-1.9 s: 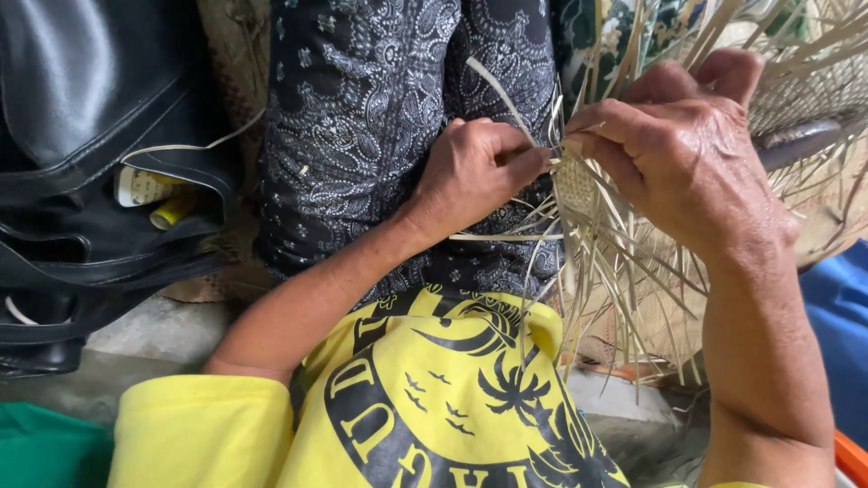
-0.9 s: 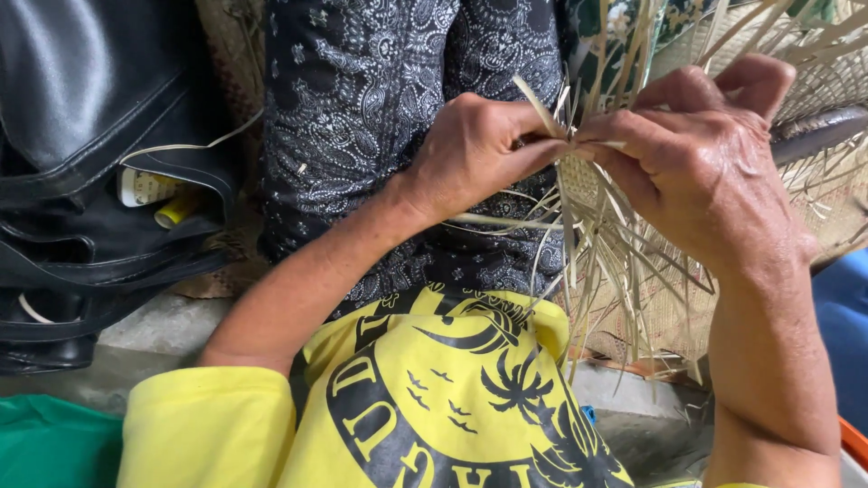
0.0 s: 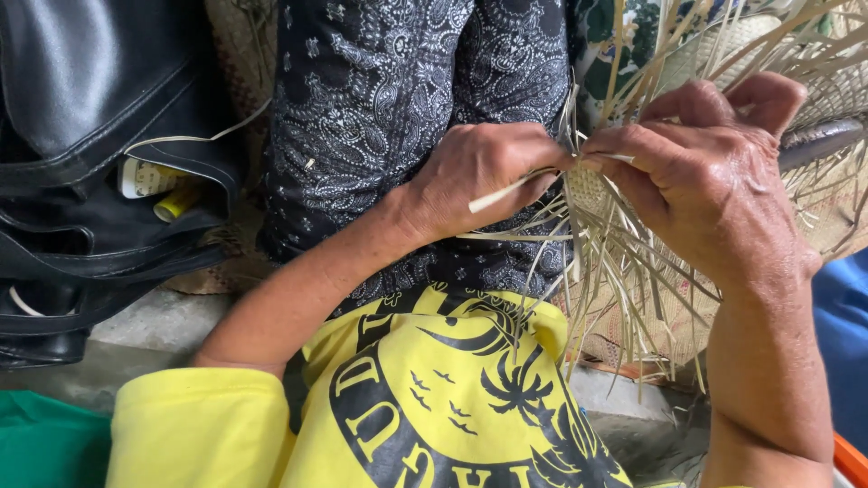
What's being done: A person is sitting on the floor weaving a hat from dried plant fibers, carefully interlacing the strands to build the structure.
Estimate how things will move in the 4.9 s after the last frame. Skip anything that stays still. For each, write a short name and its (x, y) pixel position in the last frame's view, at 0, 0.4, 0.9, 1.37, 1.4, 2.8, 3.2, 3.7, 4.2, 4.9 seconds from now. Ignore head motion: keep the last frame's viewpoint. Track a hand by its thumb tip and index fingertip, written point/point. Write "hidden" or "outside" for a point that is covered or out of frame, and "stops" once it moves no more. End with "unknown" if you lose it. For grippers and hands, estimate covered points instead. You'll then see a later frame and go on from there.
small woven straw piece with loose strands: (604, 197) (601, 195) (614, 185) (623, 177) (623, 176) (622, 182) (621, 181) (617, 183) (616, 181) (618, 176)
left hand: (546, 168)/(559, 162) (557, 146)/(553, 151) (575, 169)/(575, 158) (582, 163)/(573, 154) (582, 162)/(573, 154) (573, 176)/(569, 171) (578, 180)/(578, 172) (511, 185)/(505, 186) (534, 153)/(567, 139) (582, 194)/(568, 164)
right hand: (603, 161)/(594, 148) (611, 164)/(596, 146) (591, 191)/(605, 143) (612, 171)/(605, 181) (607, 189)/(604, 199) (607, 200)/(615, 193) (604, 199)/(614, 193) (606, 202)/(616, 199) (603, 210)/(612, 202) (608, 208)/(608, 192)

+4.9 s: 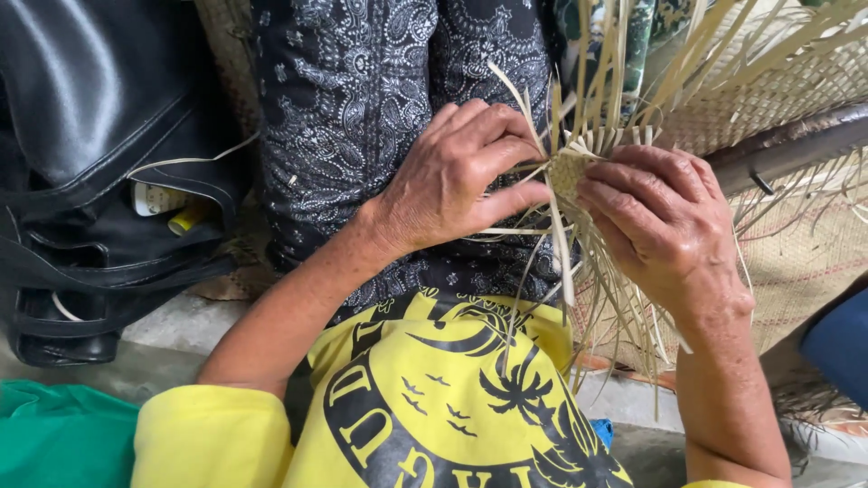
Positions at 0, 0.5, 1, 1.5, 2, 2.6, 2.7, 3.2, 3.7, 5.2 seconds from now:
small woven straw piece with loose strands: (586, 168) (584, 170) (579, 170) (584, 179) (592, 183) (581, 187) (580, 189) (580, 194) (587, 197) (577, 206)
left hand: (548, 190)/(533, 159) (530, 146)/(512, 147) (519, 155)/(520, 138) (537, 171)/(545, 162) (529, 159)/(531, 156) (536, 164)/(541, 157) (535, 167)/(541, 158) (538, 169)/(540, 162) (549, 176)/(543, 155) (547, 191)/(532, 149)
right hand: (581, 202)/(578, 185) (576, 197)/(575, 183) (575, 194)/(573, 184) (582, 212)/(576, 202) (618, 181)/(605, 179) (565, 155)/(558, 128) (559, 161)/(559, 139) (560, 164)/(560, 166) (586, 199)/(566, 180) (579, 172)/(567, 152)

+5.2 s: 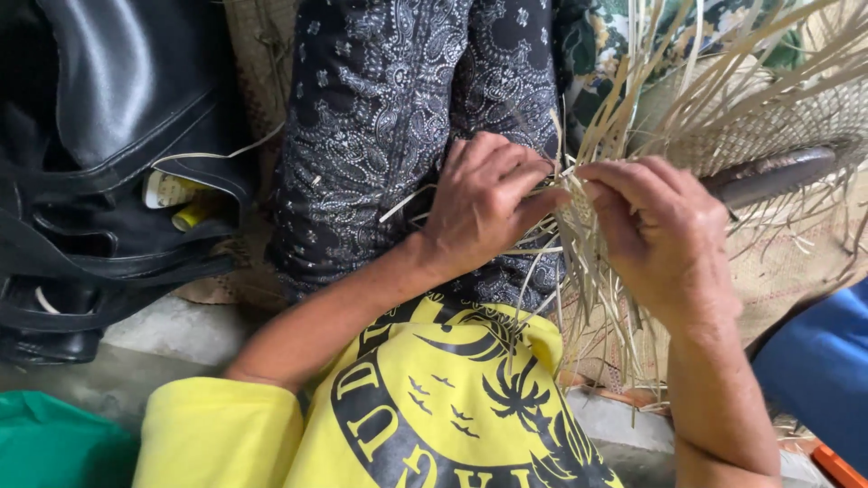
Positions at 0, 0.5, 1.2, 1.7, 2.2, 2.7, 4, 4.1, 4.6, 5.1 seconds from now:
small woven straw piece with loose strands: (591, 217) (590, 222) (593, 218) (585, 212) (596, 214) (615, 226) (625, 225) stops
left hand: (566, 202)/(549, 167) (564, 192)/(555, 178) (543, 175)/(538, 184) (550, 187)/(557, 182) (562, 186)/(555, 188) (567, 195)/(567, 187) (648, 159)/(616, 174) (648, 159)/(614, 175) (611, 189)/(612, 179) (614, 195)/(609, 183)
right hand: (595, 187)/(588, 169) (574, 200)/(569, 181) (586, 192)/(580, 184) (569, 178)/(567, 157) (580, 177)/(573, 174) (554, 241)/(631, 224) (613, 208)/(629, 202) (616, 206)/(632, 204) (663, 188)/(666, 193) (623, 187)/(640, 153)

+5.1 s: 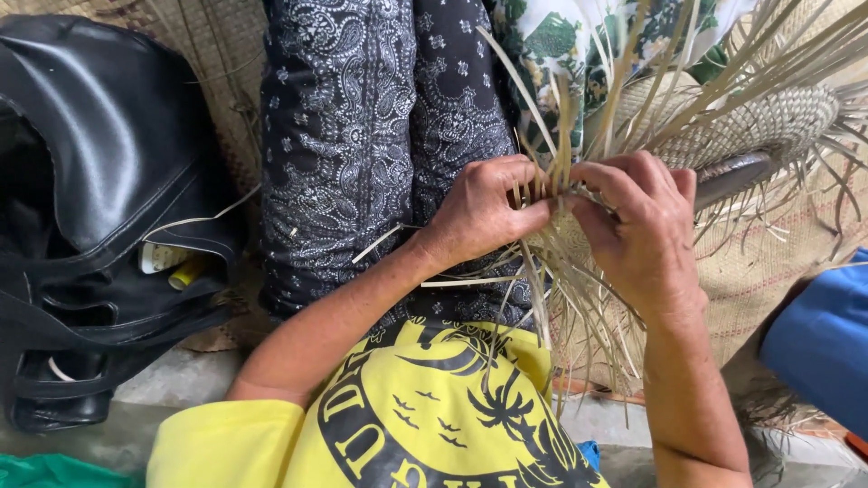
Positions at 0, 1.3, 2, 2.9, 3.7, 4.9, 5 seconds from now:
small woven straw piece with loose strands: (572, 237) (559, 235) (572, 239) (577, 238) (583, 228) (543, 225) (546, 225)
left hand: (558, 208)/(551, 198) (551, 185)/(523, 203) (562, 201)/(548, 203) (549, 217)/(539, 184) (575, 191)/(586, 177) (489, 178)/(489, 188) (494, 192)/(502, 193)
right hand: (565, 200)/(571, 169) (568, 233)/(568, 212) (551, 244)/(551, 248) (748, 379)/(753, 387) (627, 260)/(625, 244) (525, 226)/(530, 220) (529, 227)/(537, 220)

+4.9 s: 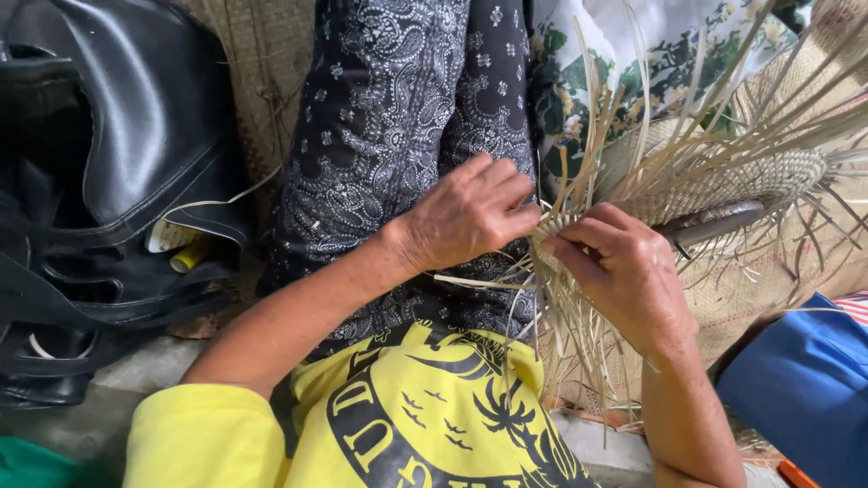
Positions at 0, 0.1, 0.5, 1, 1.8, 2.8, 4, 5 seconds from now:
small woven straw piece with loose strands: (567, 247) (569, 246) (564, 251) (553, 244) (550, 244) (545, 246) (551, 247) (551, 253)
left hand: (518, 195)/(517, 204) (520, 209)/(529, 211) (516, 225)/(539, 218) (509, 213)/(505, 205) (509, 203)/(498, 203) (501, 206)/(505, 207) (515, 227)/(521, 215) (523, 228)/(522, 226)
right hand: (551, 246)/(556, 240) (555, 247)/(562, 241) (553, 248)/(565, 239) (559, 229)/(544, 220) (566, 229)/(527, 220) (542, 228)/(533, 220) (556, 235)/(527, 221) (543, 232)/(531, 222)

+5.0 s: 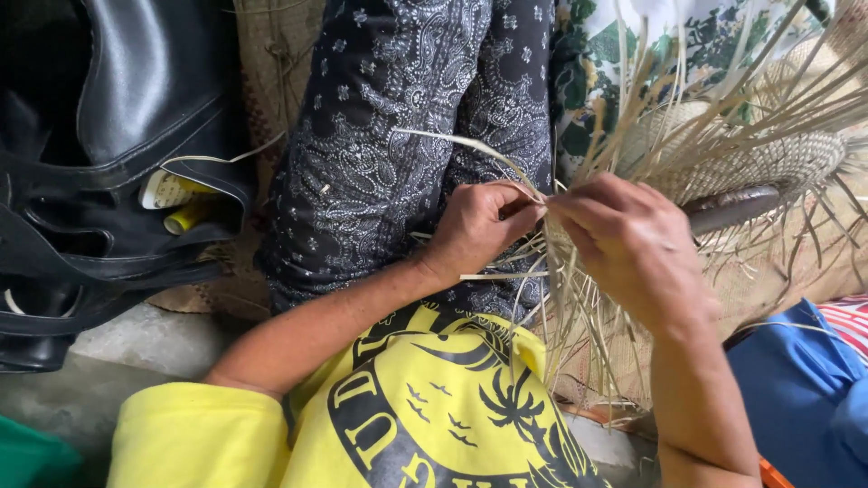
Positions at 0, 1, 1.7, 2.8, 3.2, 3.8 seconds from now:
small woven straw piece with loose strands: (570, 240) (571, 241) (580, 243) (587, 248) (595, 248) (605, 249)
left hand: (541, 214)/(540, 212) (541, 215)/(542, 220) (549, 222)/(549, 213) (547, 221)/(553, 211) (545, 218)/(553, 220) (581, 247)/(581, 200)
right hand: (563, 217)/(551, 207) (551, 216)/(534, 205) (569, 240)/(554, 225) (557, 282)/(552, 271) (538, 257)/(574, 252) (558, 253)/(589, 258)

